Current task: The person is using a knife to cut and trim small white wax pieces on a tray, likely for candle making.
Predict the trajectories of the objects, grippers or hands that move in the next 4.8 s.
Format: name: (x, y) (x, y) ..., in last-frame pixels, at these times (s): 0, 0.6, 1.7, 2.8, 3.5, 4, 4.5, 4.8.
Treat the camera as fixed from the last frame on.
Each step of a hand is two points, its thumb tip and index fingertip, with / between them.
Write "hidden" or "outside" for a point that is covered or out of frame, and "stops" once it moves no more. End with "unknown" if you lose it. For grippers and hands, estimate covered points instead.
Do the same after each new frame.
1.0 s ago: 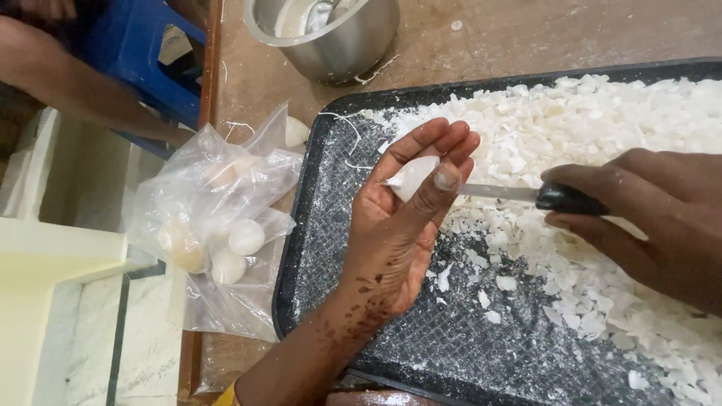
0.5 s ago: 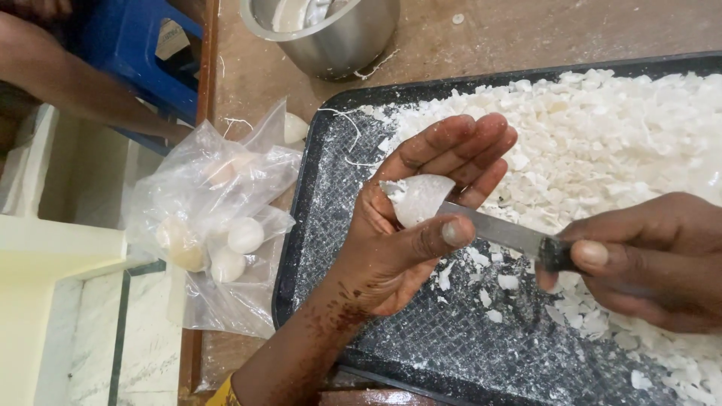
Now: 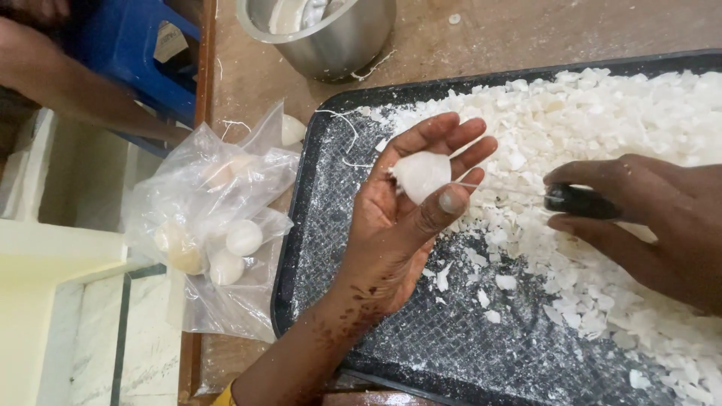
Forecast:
white cone-shaped wax piece: (422, 176) (426, 201) (432, 163) (438, 179) (439, 167) (442, 196) (444, 151) (450, 169)
black-handled knife: (541, 196) (543, 255) (540, 203) (541, 229) (545, 180) (553, 239) (549, 170) (544, 192)
left hand: (462, 195)/(450, 123) (473, 228)/(456, 193) (456, 188)/(459, 128) (451, 219)/(463, 156) (465, 196)/(464, 128) (454, 235)/(475, 162) (452, 188)/(453, 147) (470, 203)/(475, 142)
right hand: (555, 233)/(559, 189) (568, 251)/(559, 271) (559, 240)/(544, 210) (569, 236)/(572, 239) (576, 222)/(570, 172) (577, 232)/(580, 262) (576, 211)/(562, 161) (573, 235)/(555, 192)

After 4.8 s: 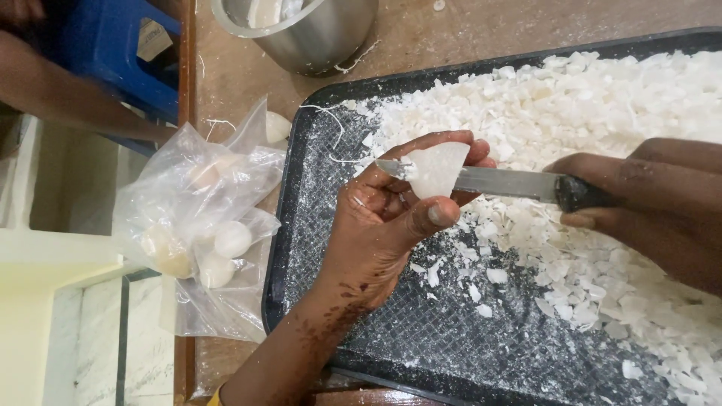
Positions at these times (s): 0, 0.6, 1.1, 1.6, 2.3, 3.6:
white cone-shaped wax piece: (435, 169) (439, 181) (426, 182) (439, 201) (447, 184) (445, 185)
black-handled knife: (536, 186) (545, 227) (538, 178) (539, 227) (544, 196) (547, 182)
left hand: (456, 205)/(462, 140) (456, 224)/(458, 145) (462, 199)/(461, 143) (480, 251)/(480, 166) (483, 225)/(477, 152) (481, 212)/(486, 147)
right hand: (566, 229)/(547, 186) (573, 228)/(555, 263) (563, 217)/(543, 164) (581, 243)/(569, 237) (571, 229)/(566, 211) (576, 215)/(568, 159)

